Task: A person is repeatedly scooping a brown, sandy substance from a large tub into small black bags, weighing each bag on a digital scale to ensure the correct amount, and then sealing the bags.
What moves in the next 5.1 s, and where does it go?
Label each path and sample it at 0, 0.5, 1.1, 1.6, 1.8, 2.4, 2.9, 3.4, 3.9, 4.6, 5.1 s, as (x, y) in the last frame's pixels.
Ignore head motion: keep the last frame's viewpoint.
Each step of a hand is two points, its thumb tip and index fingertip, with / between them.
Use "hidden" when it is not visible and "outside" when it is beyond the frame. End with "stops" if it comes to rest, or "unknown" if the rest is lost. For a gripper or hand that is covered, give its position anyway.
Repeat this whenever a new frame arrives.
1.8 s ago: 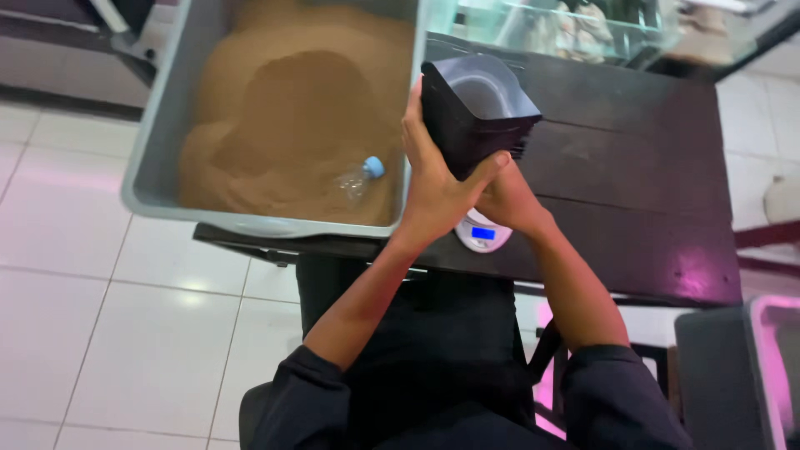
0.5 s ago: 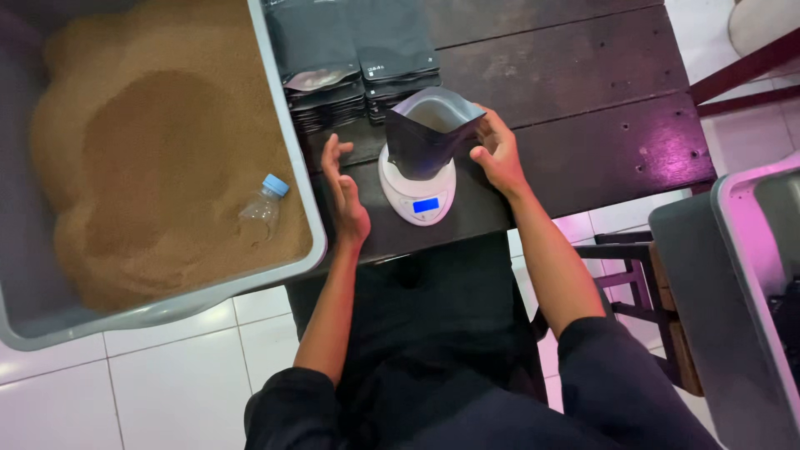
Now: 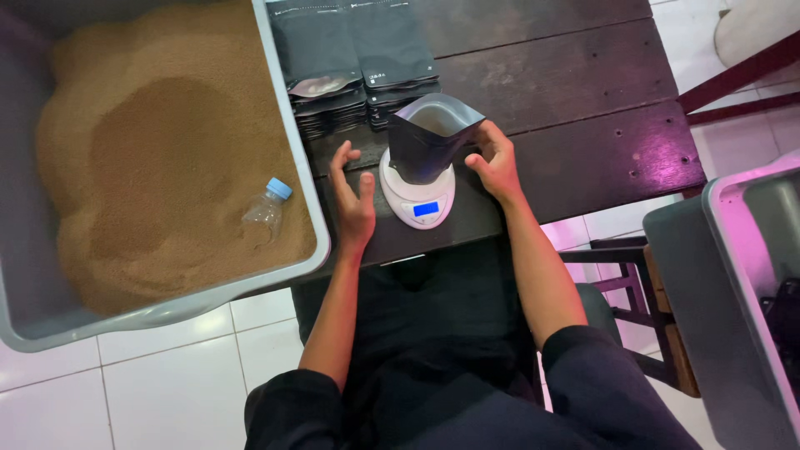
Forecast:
black stand-up pouch: (429, 140) (454, 133) (533, 172) (536, 176) (526, 181) (539, 187) (537, 189) (539, 187) (539, 191) (541, 185) (541, 185)
left hand: (367, 174)/(346, 144) (430, 138)/(426, 137) (515, 162)/(506, 155) (530, 202)/(542, 151) (536, 187)/(530, 161) (553, 173)/(557, 163) (551, 178)/(551, 170) (541, 166)/(542, 160) (556, 179)/(556, 172) (537, 161)/(535, 157) (536, 164)/(537, 152)
right hand: (461, 158)/(461, 122) (473, 143)/(476, 140) (561, 174)/(563, 178) (529, 205)/(562, 158) (529, 185)/(553, 160) (553, 172)/(563, 165) (549, 174)/(556, 175) (569, 174)/(575, 171) (555, 180)/(561, 173) (586, 172)/(586, 177) (522, 211)/(557, 159)

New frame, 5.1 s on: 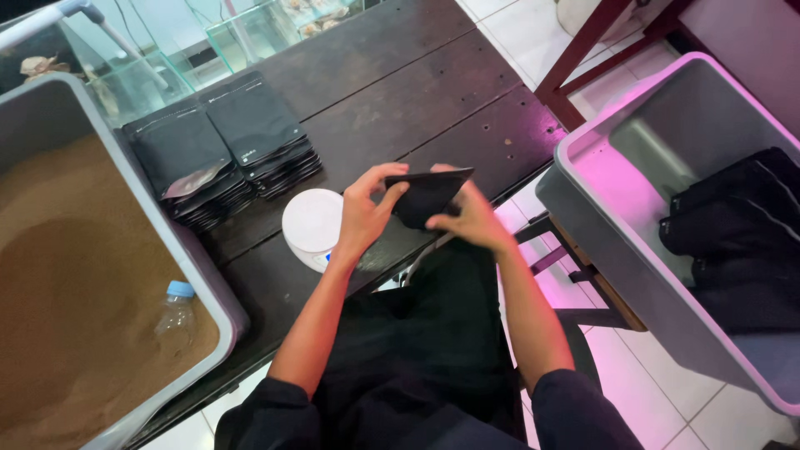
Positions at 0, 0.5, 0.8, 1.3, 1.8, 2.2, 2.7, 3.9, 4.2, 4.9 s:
black stand-up pouch: (426, 198) (486, 150) (652, 139) (750, 256) (726, 292) (764, 304) (777, 295) (771, 263) (762, 263) outside
bunch of sealed black pouches: (738, 238) (738, 238) (738, 238) (738, 238) (738, 238) (738, 238) (738, 238) (747, 236) (745, 237) (754, 235)
left hand: (409, 183)/(406, 173) (465, 128)/(470, 120) (643, 108)/(652, 96) (741, 222)/(753, 218) (707, 272)/(707, 265) (738, 278)/(733, 274) (743, 247)/(746, 251) (777, 233)/(774, 213) (755, 234)/(785, 219) (768, 248)/outside
right hand: (423, 225)/(435, 169) (464, 183)/(484, 147) (617, 179)/(655, 142) (761, 278)/(752, 307) (724, 325)/(724, 343) (758, 327)/(717, 313) (697, 302)/(701, 271) (683, 291)/(692, 255) (673, 283)/(692, 246) (685, 314)/(679, 306)

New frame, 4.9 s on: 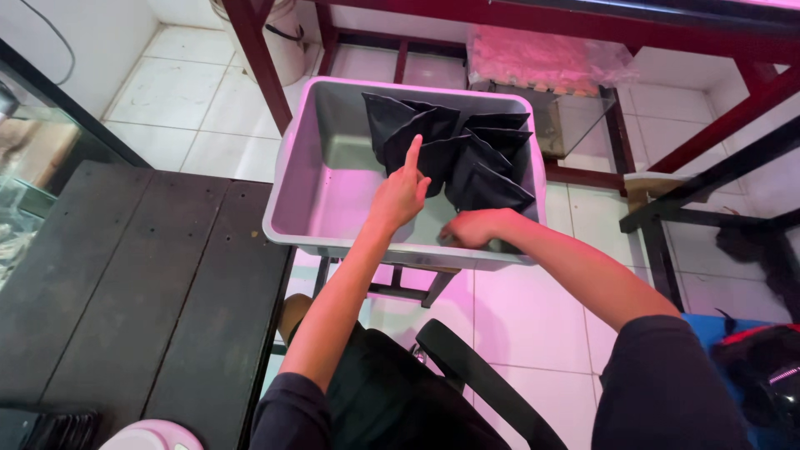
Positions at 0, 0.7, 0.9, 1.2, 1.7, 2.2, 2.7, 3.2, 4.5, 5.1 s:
left hand: (426, 181)/(418, 136) (425, 188)/(418, 139) (425, 187)/(418, 138) (426, 177)/(431, 151) (306, 188)/(290, 154) (74, 394)/(40, 384) outside outside outside outside
right hand: (448, 249)/(446, 243) (459, 218)/(461, 212) (458, 223)/(461, 213) (437, 221)/(430, 194) (310, 221)/(303, 160) (122, 399)/(60, 372) outside outside outside outside

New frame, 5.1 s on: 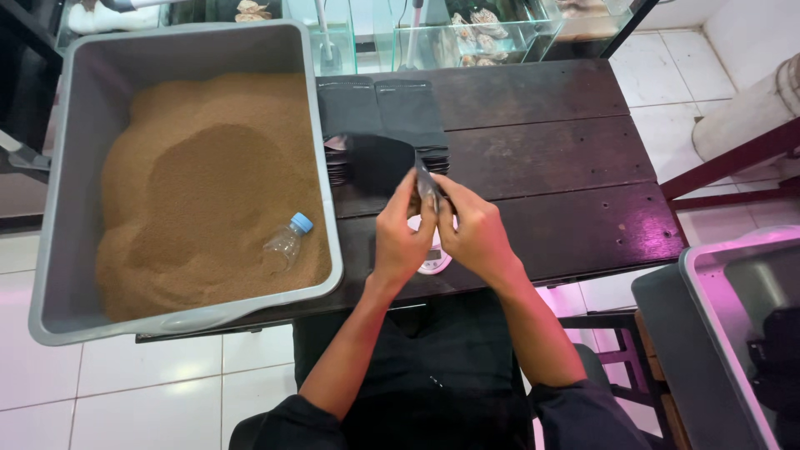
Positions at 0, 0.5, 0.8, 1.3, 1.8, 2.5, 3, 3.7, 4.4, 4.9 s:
black stand-up pouch: (390, 169) (390, 172) (393, 181) (399, 164) (428, 164) (446, 192) (461, 187) (465, 203) (454, 185) (430, 211)
left hand: (429, 197)/(418, 166) (421, 204)/(408, 170) (425, 215)/(409, 173) (448, 214)/(439, 159) (457, 214)/(441, 195) (405, 169)/(402, 170) (404, 174)/(400, 177) (400, 190)/(400, 189) (380, 189)/(383, 186) (371, 174)/(377, 177)
right hand: (444, 198)/(432, 175) (436, 204)/(429, 200) (465, 190)/(461, 179) (456, 226)/(437, 215) (484, 206)/(460, 186) (483, 226)/(464, 198) (510, 213)/(490, 208) (491, 240)/(502, 228) (496, 213)/(500, 211) (466, 246)/(471, 254)

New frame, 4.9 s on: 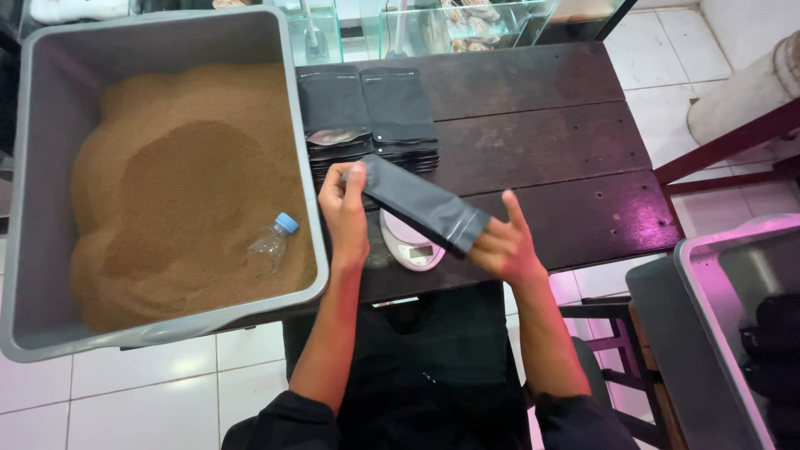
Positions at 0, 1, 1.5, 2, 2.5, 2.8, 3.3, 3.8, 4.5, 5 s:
black stand-up pouch: (421, 204) (452, 190) (444, 200) (373, 161) (111, 176) (55, 186) (56, 200) (86, 200) (124, 206) (107, 205)
clear bottle scoop with blue cap: (271, 243) (271, 243) (271, 243) (271, 243) (271, 243) (261, 239) (246, 192) (215, 164) (102, 126) (239, 200)
left hand: (359, 167)/(365, 171) (394, 188)/(349, 166) (464, 236)/(446, 157) (413, 198)/(350, 120) (160, 178)/(41, 128) (127, 193)/outside (125, 208)/outside (149, 215)/(15, 169) (176, 219)/(73, 165) (157, 215)/(54, 166)
right hand: (459, 239)/(465, 248) (508, 198)/(502, 194) (476, 236)/(473, 198) (387, 242)/(391, 155) (285, 228)/(268, 222) (284, 234)/(278, 214) (251, 175)/(234, 169) (247, 157)/(228, 137) (156, 116)/(127, 113) (244, 196)/(229, 183)

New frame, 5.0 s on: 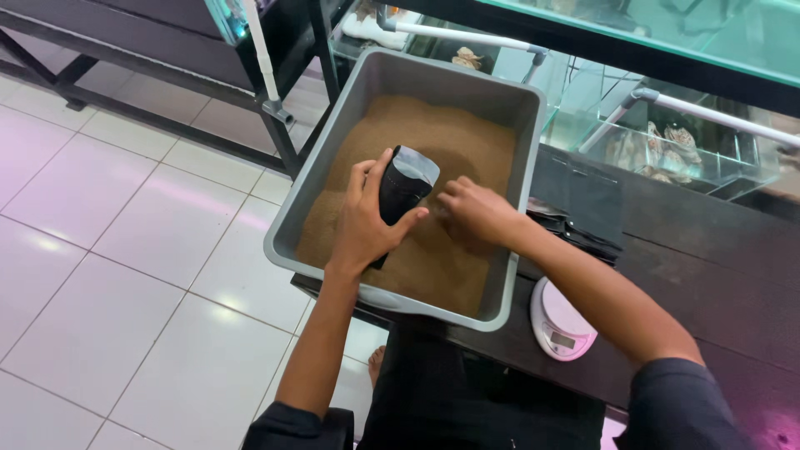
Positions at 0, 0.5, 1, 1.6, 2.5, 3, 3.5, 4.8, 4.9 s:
clear bottle scoop with blue cap: (448, 222) (473, 156) (449, 148) (439, 232) (442, 155) (439, 234) (477, 198) (428, 253) (452, 231)
right hand: (451, 221)/(447, 206) (497, 172)/(492, 142) (488, 153)/(463, 133) (444, 250)/(444, 235) (479, 163)/(459, 144) (455, 239)/(452, 234) (492, 207)/(480, 183) (452, 261)/(442, 236) (466, 240)/(457, 213)

